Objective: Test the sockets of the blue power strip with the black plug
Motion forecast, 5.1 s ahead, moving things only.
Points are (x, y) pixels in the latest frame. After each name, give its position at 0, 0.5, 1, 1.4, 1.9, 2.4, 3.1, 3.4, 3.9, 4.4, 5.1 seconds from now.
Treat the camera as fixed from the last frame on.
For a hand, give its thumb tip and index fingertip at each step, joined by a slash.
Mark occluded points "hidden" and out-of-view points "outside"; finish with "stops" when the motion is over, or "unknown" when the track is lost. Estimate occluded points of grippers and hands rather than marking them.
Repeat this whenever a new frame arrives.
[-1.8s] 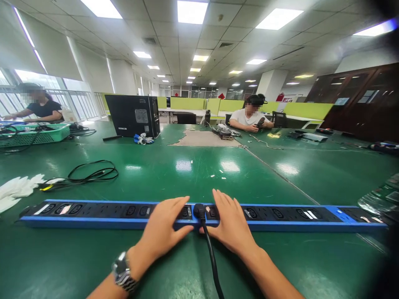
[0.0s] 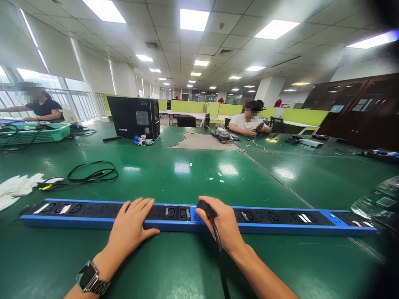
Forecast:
black plug with cord: (204, 207) (199, 213) (151, 208) (156, 210) (159, 205) (242, 211) (244, 217) (243, 214) (196, 212) (200, 212) (247, 213)
left hand: (155, 225)/(155, 200) (173, 224)/(174, 200) (155, 209)/(157, 198) (155, 213)/(161, 201) (154, 228)/(155, 200) (157, 227)/(155, 200) (241, 225)/(242, 208) (242, 213)/(245, 206) (190, 216)/(200, 206) (192, 218)/(201, 204) (183, 225)/(182, 201)
right hand: (197, 207)/(195, 199) (195, 225)/(200, 197) (196, 228)/(206, 203) (173, 228)/(180, 203) (157, 207)/(156, 194) (236, 213)/(234, 205) (239, 227)/(241, 206) (239, 226)/(241, 206) (228, 228)/(236, 204) (203, 228)/(205, 200) (239, 212)/(237, 204)

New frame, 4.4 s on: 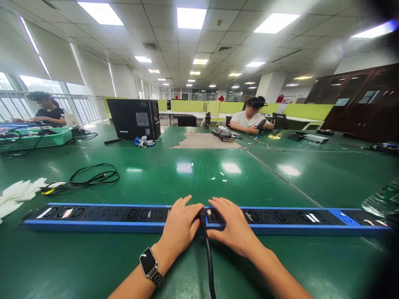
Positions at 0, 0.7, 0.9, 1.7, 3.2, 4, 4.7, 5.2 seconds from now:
black plug with cord: (202, 213) (251, 214) (245, 214) (165, 204) (201, 215) (159, 215) (203, 212) (200, 211)
left hand: (195, 220)/(204, 206) (185, 228)/(184, 202) (185, 227)/(184, 202) (165, 210)/(172, 197) (189, 225)/(191, 203) (157, 220)/(163, 204) (158, 228)/(157, 201) (195, 215)/(201, 203)
right hand: (206, 231)/(207, 202) (243, 214)/(241, 205) (239, 216)/(235, 207) (235, 228)/(245, 206) (198, 229)/(202, 201) (193, 230)/(198, 204) (198, 213)/(196, 204) (203, 228)/(206, 204)

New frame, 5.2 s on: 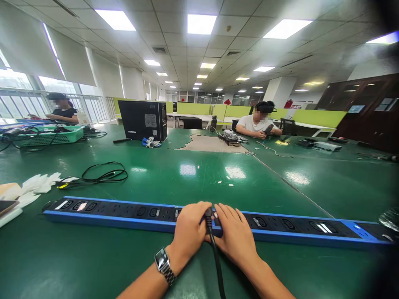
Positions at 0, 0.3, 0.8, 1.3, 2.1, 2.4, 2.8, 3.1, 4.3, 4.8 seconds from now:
black plug with cord: (208, 213) (161, 213) (168, 213) (218, 203) (257, 224) (211, 210) (211, 215) (210, 217) (260, 226) (164, 211)
left hand: (204, 217)/(210, 206) (167, 215)/(169, 204) (165, 220)/(171, 203) (166, 233)/(165, 201) (258, 227)/(259, 213) (214, 214)/(218, 204) (212, 219)/(215, 207) (205, 224)/(208, 202) (259, 232)/(262, 216) (170, 214)/(174, 203)
right hand: (210, 231)/(214, 207) (207, 234)/(213, 207) (170, 233)/(177, 204) (215, 208)/(214, 198) (251, 232)/(252, 212) (245, 233)/(253, 210) (232, 236)/(236, 208) (208, 229)/(207, 202) (252, 235)/(254, 208) (243, 233)/(251, 210)

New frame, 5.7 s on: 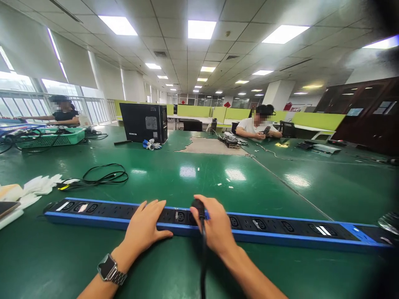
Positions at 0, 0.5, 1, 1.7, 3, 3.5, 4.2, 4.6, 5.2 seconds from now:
black plug with cord: (199, 207) (212, 216) (216, 212) (208, 219) (168, 213) (214, 215) (203, 217) (161, 214) (166, 215)
left hand: (168, 229)/(167, 204) (173, 230)/(170, 202) (174, 230)/(171, 204) (204, 231)/(205, 208) (167, 228)/(168, 195) (170, 229)/(168, 196) (201, 214)/(205, 207) (167, 215)/(165, 209) (162, 225)/(163, 200)
right hand: (191, 209)/(191, 200) (207, 216)/(205, 207) (207, 212)/(206, 210) (207, 232)/(210, 202) (165, 220)/(165, 206) (209, 217)/(207, 207) (211, 233)/(215, 211) (208, 232)/(215, 210) (205, 231)/(211, 209)

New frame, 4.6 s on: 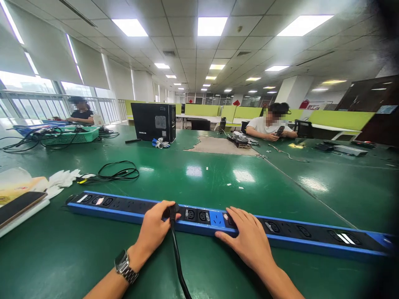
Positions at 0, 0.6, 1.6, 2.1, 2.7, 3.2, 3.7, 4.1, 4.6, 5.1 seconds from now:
black plug with cord: (172, 210) (177, 212) (264, 224) (269, 227) (177, 209) (179, 211) (223, 216) (219, 217) (172, 206) (179, 208)
left hand: (178, 212)/(177, 205) (173, 221)/(174, 197) (168, 223)/(163, 197) (266, 227)/(275, 219) (178, 215)/(181, 203) (172, 219)/(181, 198) (174, 223)/(178, 192) (205, 227)/(208, 205) (180, 208)/(178, 199) (180, 213)/(182, 203)
right hand: (218, 231)/(225, 210) (216, 230)/(222, 208) (259, 224)/(254, 215) (259, 236)/(265, 217) (241, 235)/(250, 213) (179, 227)/(183, 201) (217, 215)/(214, 208) (220, 228)/(226, 203) (218, 233)/(224, 209) (214, 230)/(220, 207)

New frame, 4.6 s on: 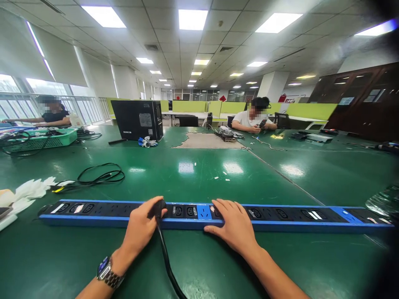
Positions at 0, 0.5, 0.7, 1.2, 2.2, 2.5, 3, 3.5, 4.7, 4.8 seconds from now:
black plug with cord: (158, 206) (166, 207) (165, 209) (225, 197) (231, 206) (202, 209) (203, 210) (299, 209) (311, 224) (314, 214)
left hand: (166, 207)/(164, 197) (167, 212)/(169, 201) (164, 217)/(167, 198) (165, 222)/(162, 188) (224, 211)/(232, 199) (197, 214)/(205, 203) (198, 221)/(199, 193) (201, 223)/(199, 195) (308, 217)/(310, 211) (319, 213)/(322, 206)
right hand: (205, 226)/(211, 202) (202, 224)/(206, 201) (177, 223)/(179, 199) (216, 199)/(216, 190) (243, 224)/(250, 204) (241, 224)/(250, 204) (205, 218)/(206, 202) (287, 207)/(285, 200) (301, 224)/(300, 204) (300, 222)/(297, 207)

